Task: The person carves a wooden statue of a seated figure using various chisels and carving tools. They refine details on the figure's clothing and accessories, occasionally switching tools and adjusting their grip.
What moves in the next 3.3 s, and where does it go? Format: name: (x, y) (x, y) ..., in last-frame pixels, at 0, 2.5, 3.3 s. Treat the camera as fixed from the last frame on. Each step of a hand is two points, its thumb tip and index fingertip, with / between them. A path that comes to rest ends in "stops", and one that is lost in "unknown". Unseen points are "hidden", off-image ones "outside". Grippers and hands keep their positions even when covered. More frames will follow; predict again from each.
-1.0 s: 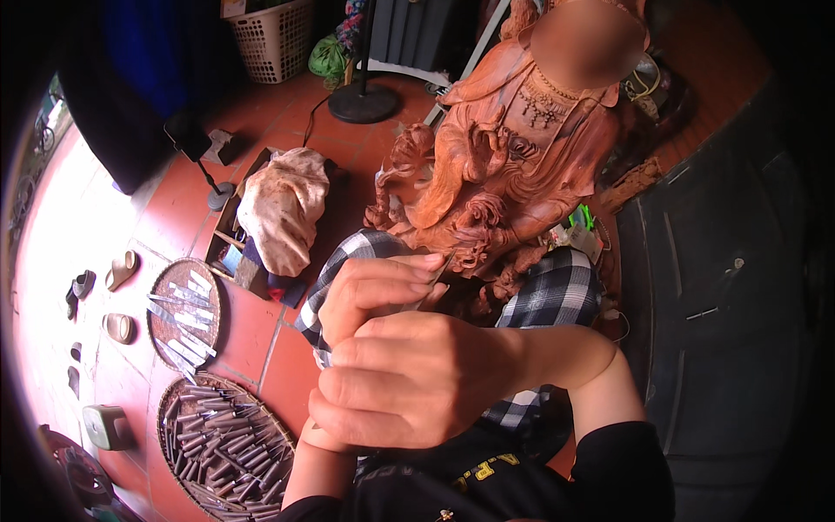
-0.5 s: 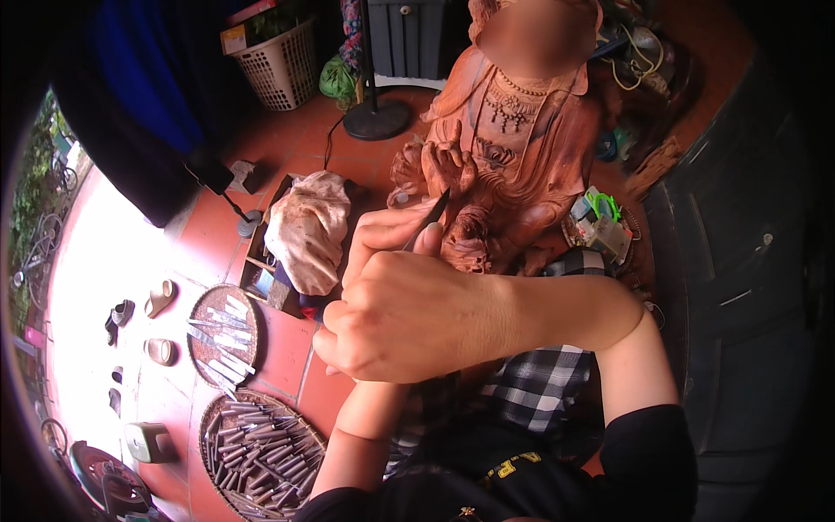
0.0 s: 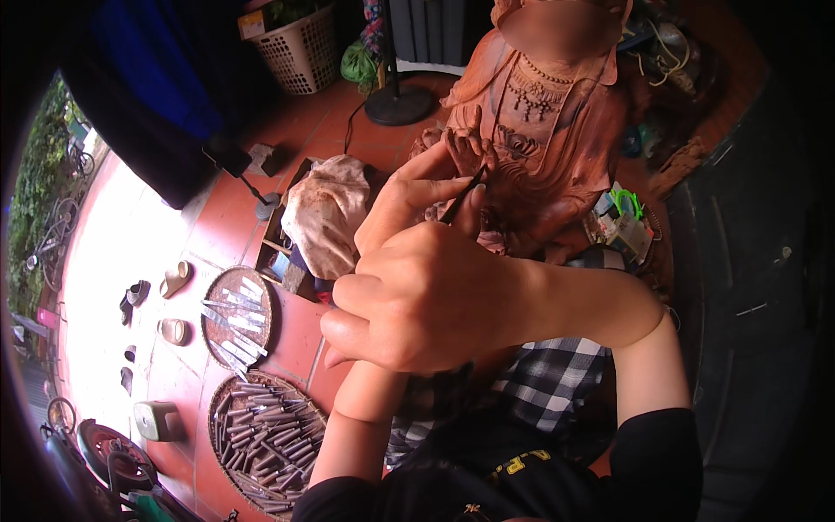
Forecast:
narrow pointed steel carving blade: (455, 206) (453, 184) (476, 205)
left hand: (475, 191)/(458, 181) (469, 175)/(449, 162) (492, 201)/(487, 171)
right hand: (359, 331)/(372, 316) (375, 319)/(376, 301) (393, 332)/(448, 332)

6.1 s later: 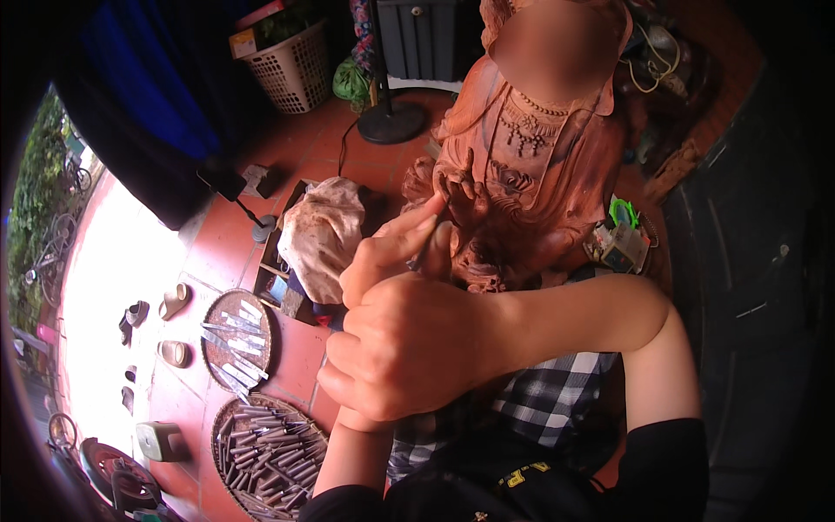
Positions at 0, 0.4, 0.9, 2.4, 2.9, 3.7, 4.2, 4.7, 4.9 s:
narrow pointed steel carving blade: (424, 251) (446, 298) (701, 311) (538, 337) (550, 332) (569, 332) (564, 316) (599, 300) (610, 279)
left hand: (459, 233)/(441, 220) (465, 278)/(460, 246) (608, 314)/(633, 296) (505, 227)/(556, 190) (524, 220)/(578, 175) (563, 235)/(591, 166) (552, 234)/(586, 169) (567, 244)/(588, 174) (575, 237)/(590, 172)
right hand: (355, 378)/(366, 359) (374, 387)/(357, 377) (705, 352)/(718, 228) (528, 225)/(527, 215) (537, 216)/(531, 211) (559, 232)/(548, 224) (546, 238)/(534, 226) (555, 234)/(549, 218) (555, 235)/(551, 215)

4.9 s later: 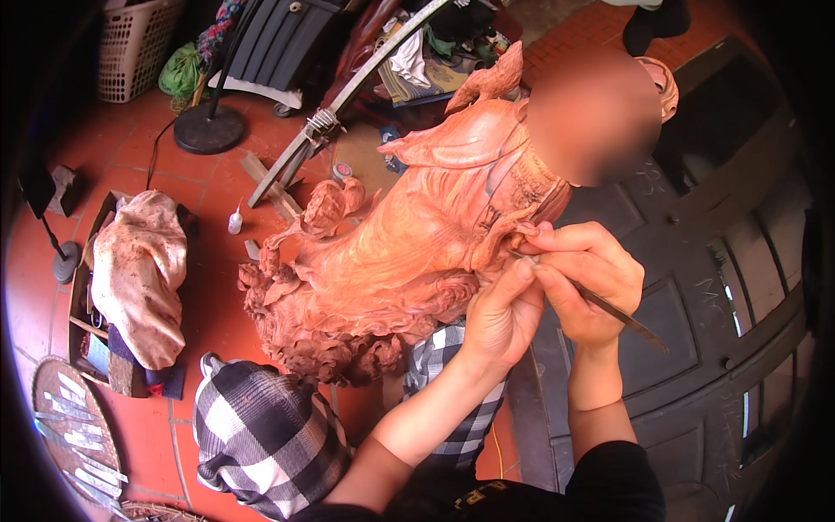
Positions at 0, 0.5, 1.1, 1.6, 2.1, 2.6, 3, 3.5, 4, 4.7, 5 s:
narrow pointed steel carving blade: (594, 299) (564, 264) (582, 278) (632, 279) (540, 421) (110, 514) hidden hidden hidden hidden hidden
wide flat steel scraper with rounded ends: hidden hidden hidden hidden hidden hidden hidden hidden hidden (613, 304) (578, 300)
left hand: (521, 270)/(516, 214) (505, 275)/(501, 217) (515, 261)/(494, 205) (558, 316)/(525, 266) (446, 472)/(439, 474) (110, 504)/(109, 503) unknown
right hand: (527, 271)/(534, 256) (512, 276)/(524, 259) (526, 271)/(532, 249) (637, 280)/(606, 248) (468, 450)/(469, 430) (319, 462)/(284, 456) (312, 464)/(283, 454) (301, 480)/(273, 464) (307, 475)/(275, 493) (593, 316)/(588, 287) (534, 289)/(561, 280)

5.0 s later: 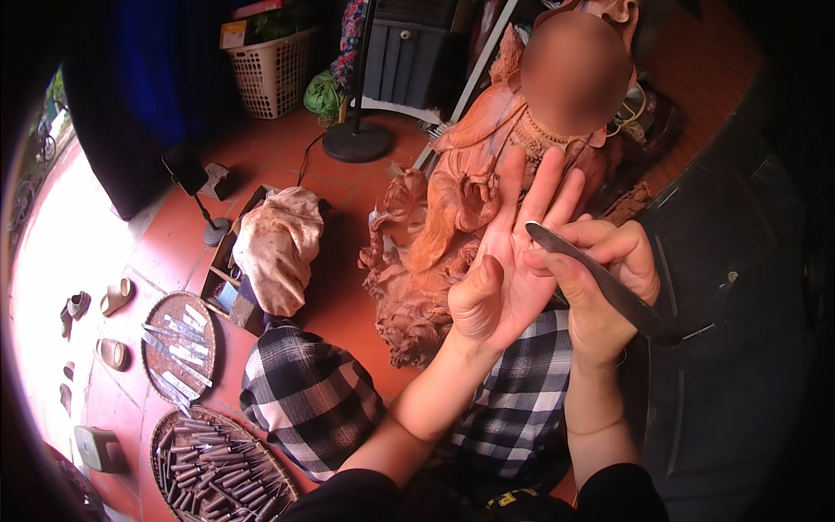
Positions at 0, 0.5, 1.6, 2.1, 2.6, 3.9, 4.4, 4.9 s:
wide flat steel scraper with rounded ends: (603, 282) (572, 264) (572, 291) (551, 312) (556, 308) (576, 287) (561, 297) (577, 289)
left hand: (489, 266)/(521, 143) (503, 281)/(509, 224) (496, 269)/(518, 227) (497, 273)/(516, 232) (492, 268)/(514, 229) (493, 272)/(510, 217) (506, 276)/(531, 215) (512, 290)/(535, 221)
right hand: (544, 261)/(577, 253) (525, 224)/(526, 209) (533, 233)/(532, 228) (529, 233)/(524, 231) (525, 230)/(525, 228) (532, 238)/(533, 224) (521, 241)/(519, 226) (526, 241)/(524, 228)

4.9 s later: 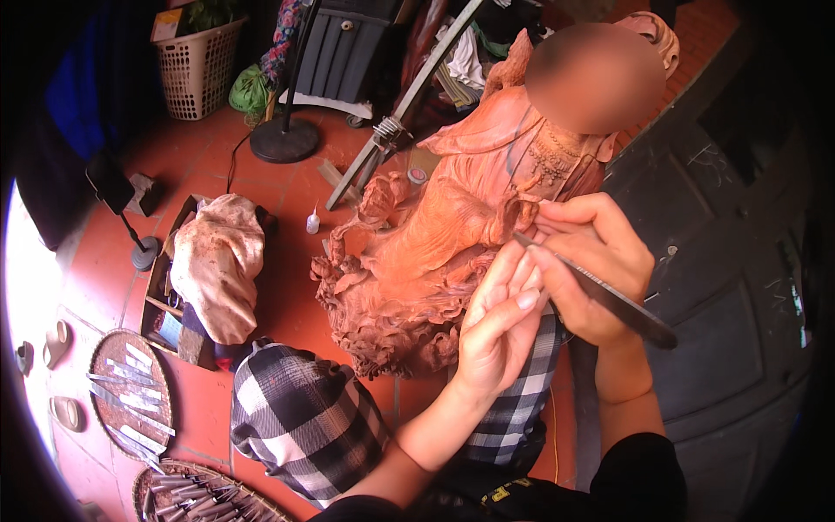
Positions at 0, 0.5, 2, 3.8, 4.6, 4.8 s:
wide flat steel scraper with rounded ends: (598, 290) (596, 283) (564, 277) (535, 257) (510, 257) (516, 257)
left hand: (528, 295)/(527, 223) (512, 296)/(505, 222) (499, 301)/(481, 238) (531, 244)/(491, 216) (535, 241)/(479, 239) (532, 238)/(474, 237)
right hand: (543, 249)/(545, 238) (528, 249)/(538, 241) (519, 251)/(532, 237) (445, 373)/(477, 386) (452, 386)/(458, 384) (454, 385)/(460, 381)

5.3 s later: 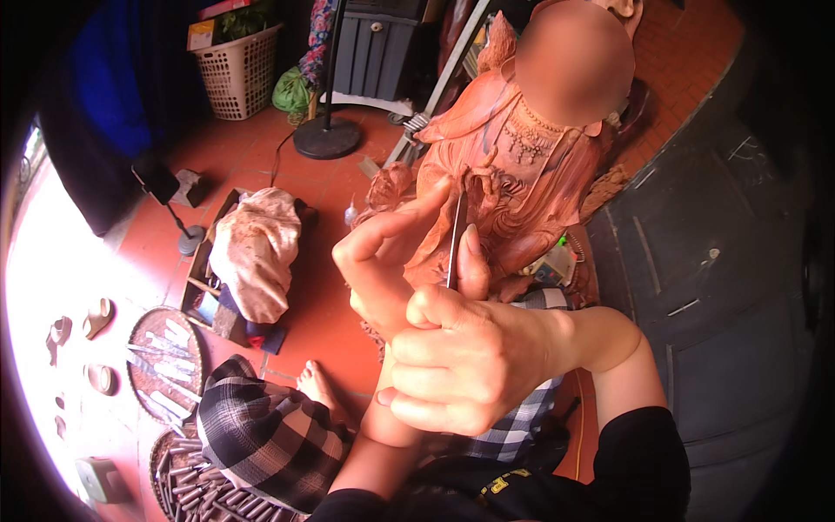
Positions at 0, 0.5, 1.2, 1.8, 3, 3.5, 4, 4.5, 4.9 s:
wide flat steel scraper with rounded ends: (454, 261) (435, 247) (414, 239) (382, 243) (428, 223) (447, 239) (433, 218) (441, 210) (416, 259)
left hand: (491, 222)/(423, 210) (457, 211)/(408, 193) (455, 194)/(393, 191) (445, 191)/(378, 187) (475, 221)/(406, 188) (496, 224)/(421, 185) (496, 219)/(430, 171) (488, 213)/(429, 176) (450, 205)/(386, 187)
right hand: (415, 386)/(427, 379) (406, 376)/(425, 364) (417, 398)/(425, 375) (378, 357)/(380, 352) (366, 309)/(379, 310) (373, 309)/(380, 302) (372, 280)/(377, 270) (375, 261)/(388, 251) (377, 379)/(379, 366)

